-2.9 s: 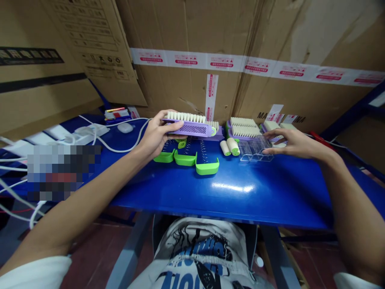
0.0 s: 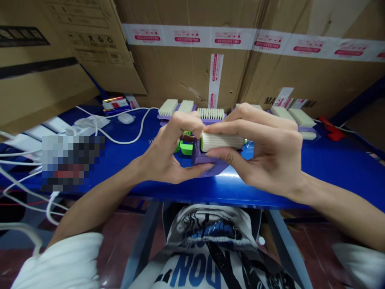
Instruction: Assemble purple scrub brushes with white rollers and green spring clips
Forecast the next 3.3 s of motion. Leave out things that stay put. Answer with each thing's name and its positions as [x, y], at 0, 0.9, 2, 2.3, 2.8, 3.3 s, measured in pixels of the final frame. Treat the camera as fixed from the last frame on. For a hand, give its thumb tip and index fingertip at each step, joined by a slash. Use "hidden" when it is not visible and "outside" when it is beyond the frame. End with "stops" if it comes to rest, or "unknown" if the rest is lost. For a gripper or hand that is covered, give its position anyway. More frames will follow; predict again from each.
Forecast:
purple scrub brush: [209, 159] [174, 116] [186, 57] [213, 93] [210, 102] [210, 107]
white roller with green ends: [221, 142] [238, 121] [251, 152] stops
left hand: [214, 178]/[198, 138] [160, 89]/[150, 95] [161, 85]/[162, 100] [161, 109]/[159, 104] [170, 116]/[166, 103] [173, 116]/[172, 106]
right hand: [210, 141]/[198, 134] [235, 132]/[230, 117] [183, 95]/[179, 21] [217, 108]/[209, 72] [211, 109]/[206, 101] [208, 122]/[200, 99]

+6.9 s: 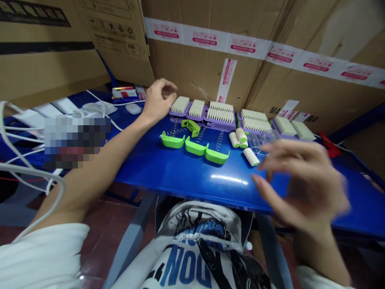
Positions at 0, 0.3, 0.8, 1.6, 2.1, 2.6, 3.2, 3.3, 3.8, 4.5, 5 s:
bunch of three white rollers: [239, 139] [239, 139] [235, 138] [247, 130] [266, 157] [269, 161] [266, 162] [265, 162] [267, 165] [269, 162] [262, 159]
left hand: [176, 93]/[174, 90] [182, 103]/[185, 103] [186, 111]/[190, 110] [189, 114]/[192, 114] [193, 119]/[195, 119] [190, 115]/[192, 116] [245, 168]/[243, 155] [246, 166]/[243, 157] [250, 166]/[252, 163] [258, 167]/[257, 140] [251, 166]/[247, 144]

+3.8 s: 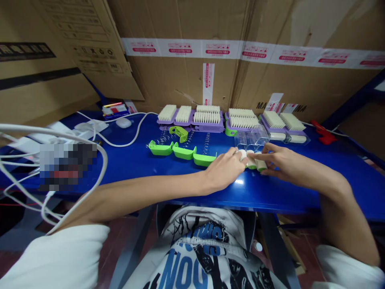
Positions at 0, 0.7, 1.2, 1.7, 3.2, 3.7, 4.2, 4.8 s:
white roller with green ends: [241, 156] [242, 154] [238, 154] [232, 156] stops
bunch of three white rollers: [257, 161] [260, 158] [253, 156] [246, 158] stops
purple scrub brush: [241, 113] [241, 113] [241, 113] [241, 113] [242, 105] [248, 89] [247, 79] [212, 115]
green spring clip: hidden hidden hidden hidden [230, 103] [245, 73] [238, 51] [185, 109]
left hand: [240, 165]/[243, 160] [249, 164]/[245, 137] [243, 164]/[236, 142] [247, 165]/[238, 134] unknown
right hand: [262, 167]/[248, 159] [266, 171]/[264, 135] [258, 164]/[260, 126] [266, 130]/[273, 114] [235, 93]/[240, 92] [250, 80]/[253, 67] [239, 58]/[251, 17] [210, 141]/[207, 98]

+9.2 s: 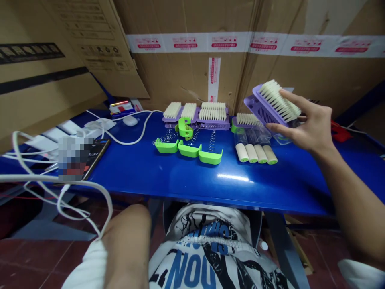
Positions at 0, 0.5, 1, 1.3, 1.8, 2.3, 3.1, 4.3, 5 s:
purple scrub brush: [272, 107] [270, 109] [259, 112] [222, 119] [200, 92] [167, 63] [184, 87] [231, 143] [223, 181]
clear plastic cover: [285, 134] [284, 134] [282, 144] [255, 136] [236, 92] [303, 78] [252, 130] hidden hidden
white roller with green ends: hidden hidden [280, 144] [253, 136] [237, 93] [192, 37] [209, 82] [273, 130] [225, 145]
right hand: [265, 126]/[279, 92] [262, 128]/[276, 94] [255, 134]/[257, 94] [225, 117]/[214, 100] [215, 113]/[217, 70] [287, 94]/[316, 59] [246, 140]/[240, 121] unknown

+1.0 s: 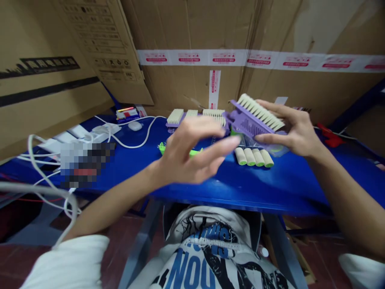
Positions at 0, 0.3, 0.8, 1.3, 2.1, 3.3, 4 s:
purple scrub brush: [255, 119] [223, 124] [203, 100] [175, 75] [188, 95] [230, 145] [224, 179]
clear plastic cover: [276, 147] [252, 140] [235, 102] [292, 90] [250, 134] hidden hidden
white roller with green ends: [274, 147] [250, 140] [236, 102] [197, 55] [210, 91] [266, 134] [225, 147]
left hand: [227, 159]/[237, 134] [218, 129]/[222, 110] [204, 117]/[197, 88] [177, 100]/[163, 74] [191, 109]/[179, 89] [232, 173]/[227, 131] [229, 162]/[234, 142]
right hand: [252, 138]/[253, 103] [225, 123]/[216, 107] [217, 119]/[218, 82] [280, 103]/[303, 74] [245, 144]/[239, 126] unknown

